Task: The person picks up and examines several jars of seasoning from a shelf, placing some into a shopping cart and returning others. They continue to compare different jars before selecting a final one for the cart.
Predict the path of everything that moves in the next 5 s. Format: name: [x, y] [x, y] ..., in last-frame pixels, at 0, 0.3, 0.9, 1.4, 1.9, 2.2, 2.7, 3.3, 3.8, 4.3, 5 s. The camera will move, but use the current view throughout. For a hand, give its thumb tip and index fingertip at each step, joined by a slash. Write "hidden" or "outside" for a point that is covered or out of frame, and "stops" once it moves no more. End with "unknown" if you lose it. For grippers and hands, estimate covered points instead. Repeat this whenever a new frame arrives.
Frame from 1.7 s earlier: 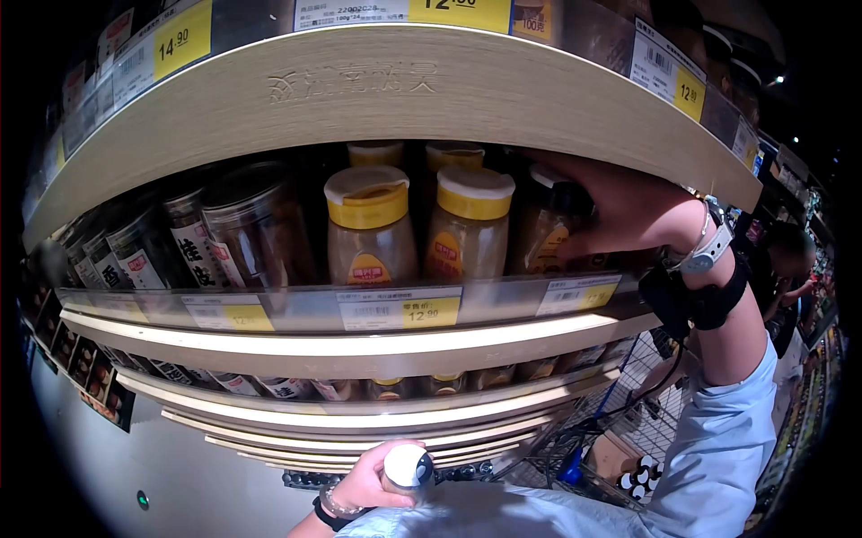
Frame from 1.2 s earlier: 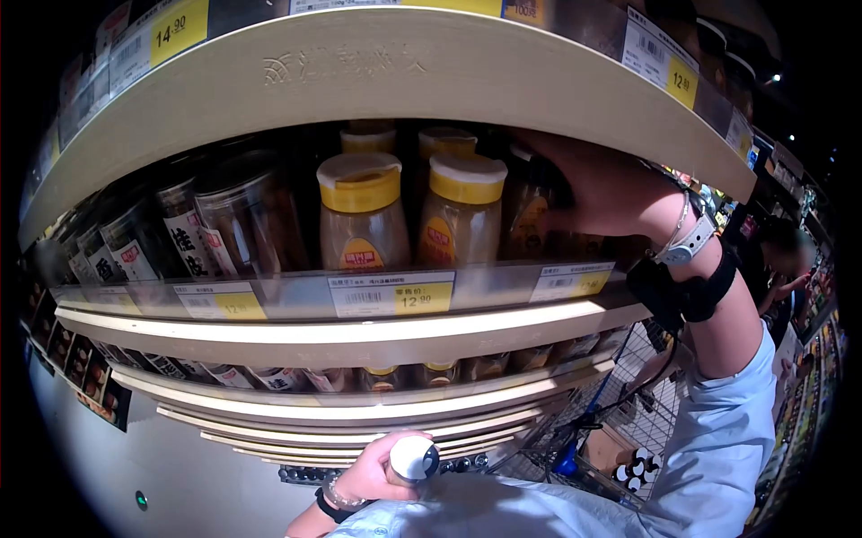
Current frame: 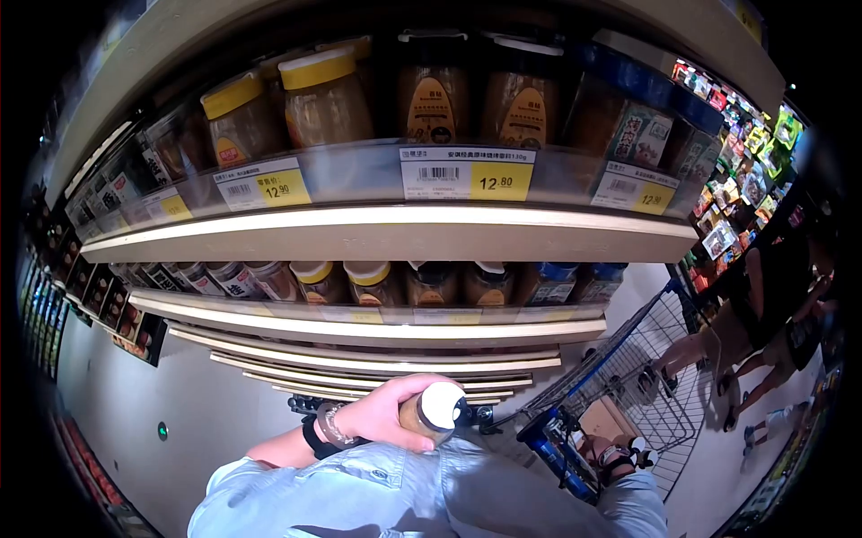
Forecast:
seasoning jar with black-and-white lid: [431, 412] [435, 411] [413, 411] [333, 432] [300, 456] [294, 464] [302, 457] [298, 445] [297, 438] [296, 430] [337, 430]
seasoning jar with black-and-white lid: hidden hidden [660, 388] [420, 368] [302, 364] [288, 376] [338, 331] [457, 73] [436, 82] [439, 94] [432, 96]
left hand: [433, 450]/[458, 387] [439, 450]/[459, 386] [413, 451]/[440, 384] [339, 472]/[355, 406] [300, 493]/[319, 429] [297, 505]/[309, 435] [303, 496]/[312, 425] [296, 483]/[311, 411] [292, 476]/[312, 406] [289, 461]/[311, 395] [321, 463]/[360, 399]
right hand: [581, 451]/[591, 434] [588, 449]/[597, 432] [653, 415]/[671, 377] [433, 410]/[405, 336] [269, 360]/[277, 307] [245, 383]/[258, 320] [319, 381]/[287, 254] [465, 129]/outside [444, 119]/[430, 15] [447, 104]/[423, 33] [674, 305]/[672, 293]

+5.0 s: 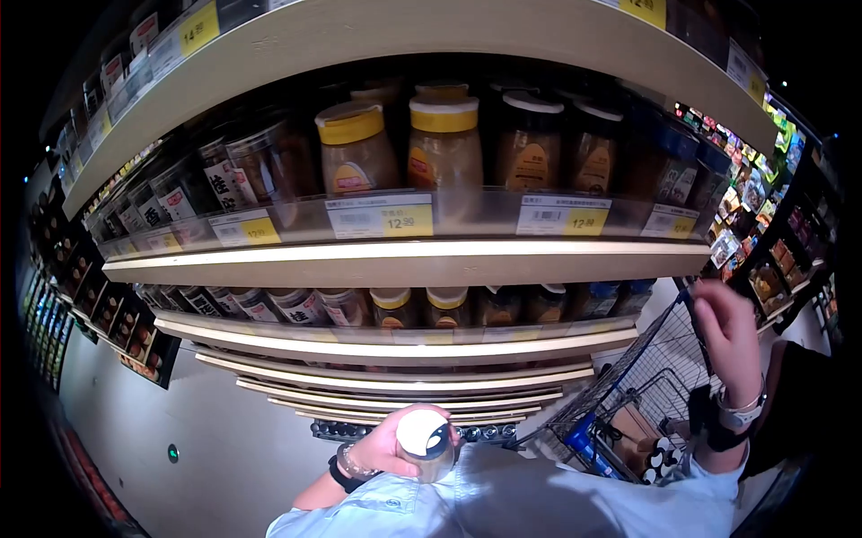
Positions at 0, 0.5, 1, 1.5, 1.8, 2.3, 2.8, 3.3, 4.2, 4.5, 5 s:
seasoning jar with black-and-white lid: [427, 443] [498, 436] [500, 432] [499, 426] [500, 425] [473, 413] [466, 413] [450, 416] [425, 435] stops
seasoning jar with black-and-white lid: hidden hidden hidden hidden [655, 436] [711, 335] [523, 331] [513, 336] [642, 146] [634, 152] [609, 163]
left hand: [414, 476]/[446, 412] [492, 464]/[518, 409] [496, 459]/[516, 402] [496, 452]/[514, 397] [495, 451]/[516, 395] [466, 449]/[494, 386] [430, 443]/[495, 370] [405, 444]/[476, 378] [409, 478]/[461, 410] [412, 475]/[465, 412] [418, 471]/[463, 411]
right hand: [699, 305]/[697, 297] [633, 471]/[636, 444] [634, 453]/[646, 440] [646, 446]/[665, 436] [664, 423]/[674, 421] [738, 334]/[731, 296] [510, 334]/[536, 287] [503, 376]/[525, 288] [624, 199]/[650, 106] [629, 186]/[657, 104] [619, 176]/[622, 117]

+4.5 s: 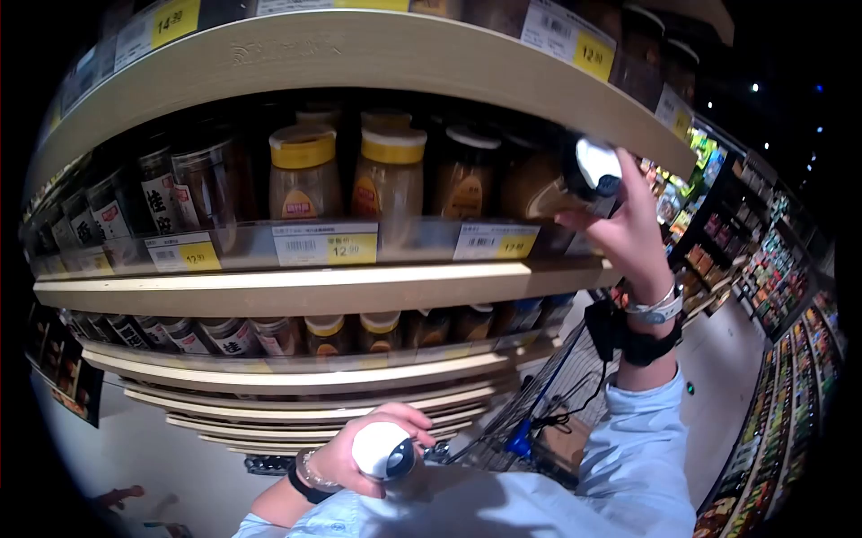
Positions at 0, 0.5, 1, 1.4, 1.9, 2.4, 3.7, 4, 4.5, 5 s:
seasoning jar with black-and-white lid: [387, 456] [386, 453] [445, 446] [514, 438] [490, 434] [491, 406] [423, 413] [445, 428] [431, 428] [417, 444]
seasoning jar with black-and-white lid: [559, 180] [530, 188] [532, 191] [533, 193] [534, 196] [534, 196] [534, 196] [534, 196] [534, 196] [537, 186]
seasoning jar with black-and-white lid: hidden hidden hidden [617, 445] [590, 454] [599, 356] [505, 360] [503, 356] [480, 354] [474, 370]
left hand: [382, 497]/[419, 430] [385, 493]/[416, 429] [428, 482]/[466, 426] [504, 470]/[526, 424] [488, 464]/[505, 422] [484, 435]/[518, 368] [362, 406]/[454, 372] [403, 450]/[470, 391] [408, 472]/[463, 397] [393, 483]/[459, 419]
right hand: [558, 213]/[590, 141] [548, 204]/[555, 151] [666, 363]/[674, 349] [609, 455]/[614, 440] [593, 437]/[597, 428] [625, 365]/[626, 343] [486, 366]/[518, 289] [476, 357]/[519, 298] [479, 352]/[505, 282] [528, 231]/[535, 211]

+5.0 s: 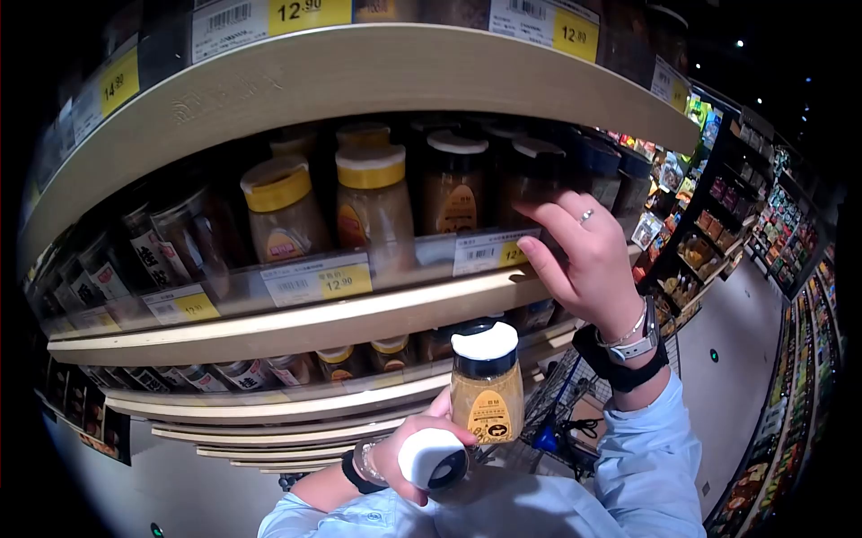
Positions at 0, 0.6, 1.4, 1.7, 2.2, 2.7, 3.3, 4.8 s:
seasoning jar with black-and-white lid: [436, 464] [442, 451] [444, 456] [444, 460] [441, 469] [436, 477] [453, 492] [478, 490]
seasoning jar with black-and-white lid: [531, 186] [527, 188] [515, 166] hidden hidden hidden hidden hidden
seasoning jar with black-and-white lid: [486, 385] [489, 376] [495, 380] [498, 385] [498, 395] [490, 399] [640, 215] [520, 184]
left hand: [416, 503]/[476, 435] [418, 491]/[476, 425] [426, 492]/[479, 430] [425, 501]/[482, 437] [415, 511]/[483, 446] [433, 516]/[486, 448] [446, 521]/[490, 460] [470, 519]/[511, 467]
right hand: [526, 237]/[531, 214] [518, 244]/[546, 226] [494, 177]/[505, 195] [493, 162]/[498, 175] [502, 172]/[492, 146] [582, 191]/[569, 166] [641, 277]/[692, 147] [701, 269]/[701, 219]

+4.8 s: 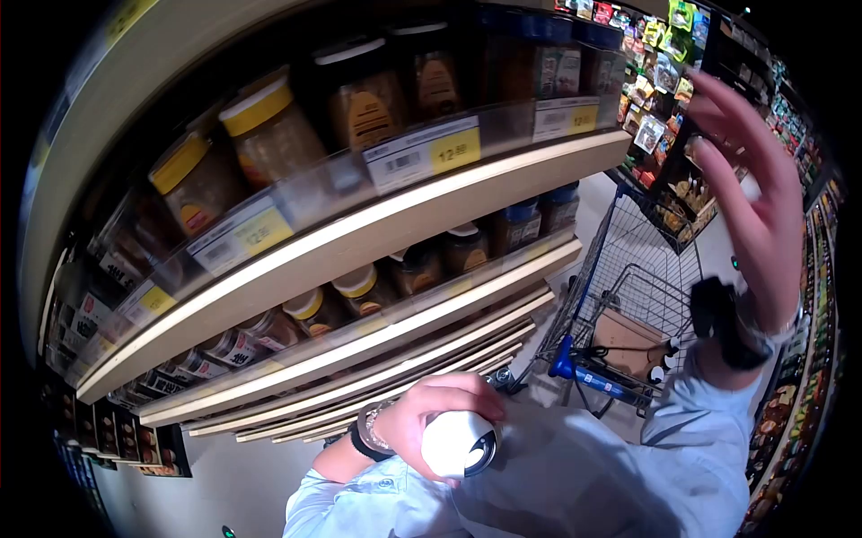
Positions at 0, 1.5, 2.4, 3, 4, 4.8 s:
seasoning jar with black-and-white lid: [461, 445] [571, 377] [533, 403] [460, 427] [423, 450] [429, 439]
seasoning jar with black-and-white lid: hidden [649, 374] [574, 306] [470, 318] [447, 55] hidden
left hand: [456, 479]/[497, 416] [571, 416]/[582, 352] [514, 462]/[555, 373] [463, 480]/[489, 392] [425, 499]/[455, 419] [437, 484]/[455, 410]
right hand: [705, 145]/[692, 78] [650, 383]/[658, 372] [578, 242]/[563, 234] [490, 341]/[480, 233] [480, 90]/[436, 16] [386, 93]/[316, 41]

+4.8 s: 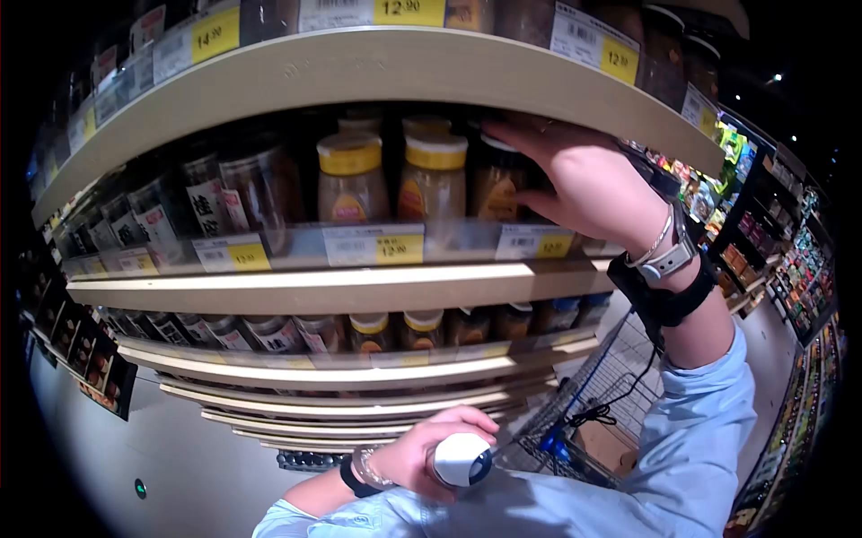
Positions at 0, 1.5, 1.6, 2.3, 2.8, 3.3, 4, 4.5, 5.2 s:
seasoning jar with black-and-white lid: [461, 461] [402, 439] [402, 438] [404, 444] [485, 450] [560, 426] [553, 423] [524, 444] [458, 444]
seasoning jar with black-and-white lid: [500, 179] hidden hidden hidden hidden hidden [482, 159] [482, 159] hidden
seasoning jar with black-and-white lid: hidden hidden hidden hidden hidden hidden [642, 433] [606, 364] [501, 369]
left hand: [454, 503]/[491, 441] [386, 473]/[439, 430] [385, 470]/[439, 427] [388, 475]/[439, 429] [464, 484]/[516, 440] [557, 456]/[571, 405] [559, 454]/[573, 409] [512, 478]/[559, 420] [444, 497]/[491, 419]
right hand: [530, 187]/[501, 124] [488, 144]/[476, 117] [487, 144]/[477, 121] [455, 127]/[448, 102] [694, 261]/[691, 211] [653, 451]/[664, 442] [647, 428]/[658, 414] [621, 370]/[633, 320] [487, 385]/[505, 326]

